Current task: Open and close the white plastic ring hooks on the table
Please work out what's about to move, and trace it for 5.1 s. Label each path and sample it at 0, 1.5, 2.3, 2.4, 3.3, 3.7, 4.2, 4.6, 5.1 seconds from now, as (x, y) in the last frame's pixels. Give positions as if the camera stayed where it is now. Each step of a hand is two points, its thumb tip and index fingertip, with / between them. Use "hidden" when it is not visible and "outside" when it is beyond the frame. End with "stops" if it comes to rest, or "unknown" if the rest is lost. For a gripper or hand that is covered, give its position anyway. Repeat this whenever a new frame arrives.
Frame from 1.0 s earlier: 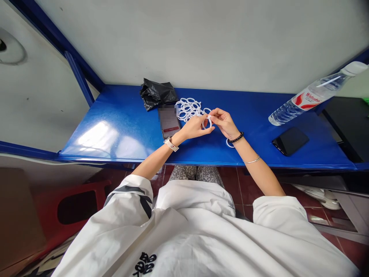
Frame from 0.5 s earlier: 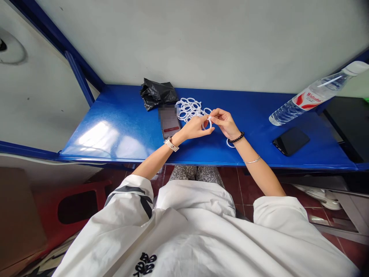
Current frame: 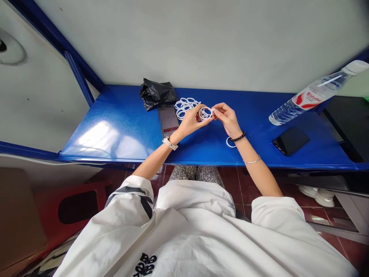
white plastic ring hook: (205, 113) (196, 116) hidden hidden hidden hidden hidden hidden hidden
white plastic ring hook: (231, 142) (231, 142) (232, 142) (228, 139) (207, 118) (207, 119) (206, 115) stops
left hand: (214, 118)/(207, 110) (201, 118)/(196, 113) (204, 112)/(202, 111) (203, 113)/(204, 113) (213, 123)/(215, 110) (212, 123)/(213, 114) (209, 119)/(206, 112) (210, 121)/(205, 116) (210, 121)/(204, 118)
right hand: (213, 110)/(212, 110) (224, 129)/(227, 128) (226, 141)/(228, 137) (223, 136)/(227, 135) (205, 115)/(210, 121) (204, 117)/(209, 122) (210, 112)/(211, 115) (210, 116)/(211, 116) (209, 116)/(212, 117)

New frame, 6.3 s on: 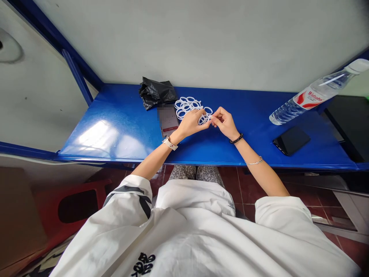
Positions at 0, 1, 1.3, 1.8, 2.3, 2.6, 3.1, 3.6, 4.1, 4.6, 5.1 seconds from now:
left hand: (211, 121)/(206, 118) (212, 110)/(205, 128) (216, 115)/(206, 122) (211, 117)/(207, 122) (211, 118)/(207, 120) (213, 119)/(207, 117) (215, 122)/(208, 117) (213, 120)/(208, 119) (213, 109)/(206, 122) (211, 107)/(203, 126) (211, 109)/(204, 125)

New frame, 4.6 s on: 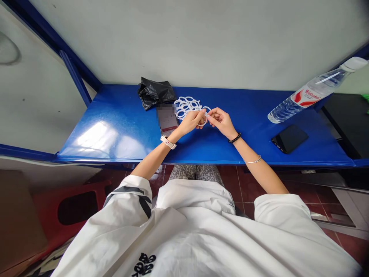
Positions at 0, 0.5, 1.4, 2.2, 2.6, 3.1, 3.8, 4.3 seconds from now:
left hand: (210, 106)/(202, 125) (210, 108)/(203, 124) (209, 108)/(202, 124) (210, 110)/(200, 123) (210, 112)/(202, 121) (213, 116)/(207, 116) (208, 118)/(204, 121) (210, 120)/(205, 123)
right hand: (206, 117)/(208, 117) (206, 119)/(210, 119) (205, 121)/(210, 124) (205, 119)/(209, 120) (206, 119)/(208, 121) (206, 119)/(210, 123) (203, 121)/(208, 120) (207, 120)/(213, 122)

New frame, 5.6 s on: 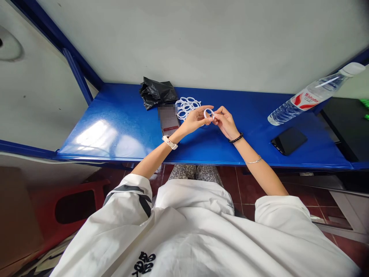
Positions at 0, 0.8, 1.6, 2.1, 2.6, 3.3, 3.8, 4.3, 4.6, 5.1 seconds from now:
white plastic ring hook: (209, 115) (207, 113) (206, 113) (206, 115) (206, 115) (206, 113) (206, 112) (204, 117) (203, 117) (202, 119)
left hand: (215, 119)/(215, 109) (213, 117)/(214, 105) (214, 121)/(213, 108) (214, 122)/(214, 110) (215, 123)/(215, 111) (214, 120)/(214, 105) (214, 118)/(212, 107) (214, 120)/(206, 118) (212, 111)/(201, 125) (209, 106)/(198, 123)
right hand: (211, 114)/(216, 116) (212, 115)/(215, 116) (207, 116)/(209, 118) (207, 117)/(212, 121) (208, 118)/(213, 122) (209, 117)/(210, 118) (211, 116)/(211, 116) (208, 119)/(210, 120) (207, 119)/(208, 123) (207, 120)/(207, 125)

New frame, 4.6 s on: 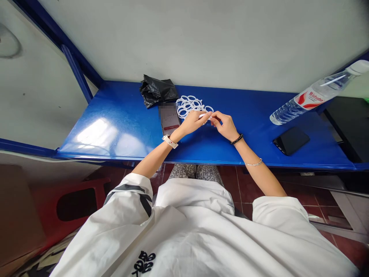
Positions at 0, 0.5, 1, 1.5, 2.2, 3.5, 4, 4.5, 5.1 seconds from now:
left hand: (214, 110)/(202, 124) (210, 105)/(199, 123) (212, 105)/(200, 124) (212, 106)/(201, 125) (211, 104)/(201, 124) (208, 106)/(205, 118) (209, 104)/(204, 116) (208, 108)/(205, 116) (204, 116)/(205, 120)

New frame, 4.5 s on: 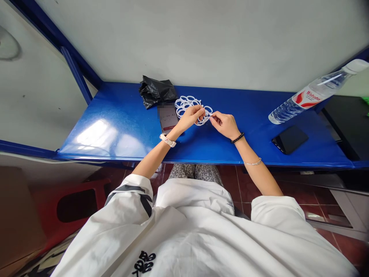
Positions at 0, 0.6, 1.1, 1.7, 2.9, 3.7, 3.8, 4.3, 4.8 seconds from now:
left hand: (207, 108)/(204, 116) (203, 116)/(204, 120) (207, 118)/(204, 120) (211, 120)/(209, 113) (211, 118)/(208, 106) (211, 112)/(206, 110) stops

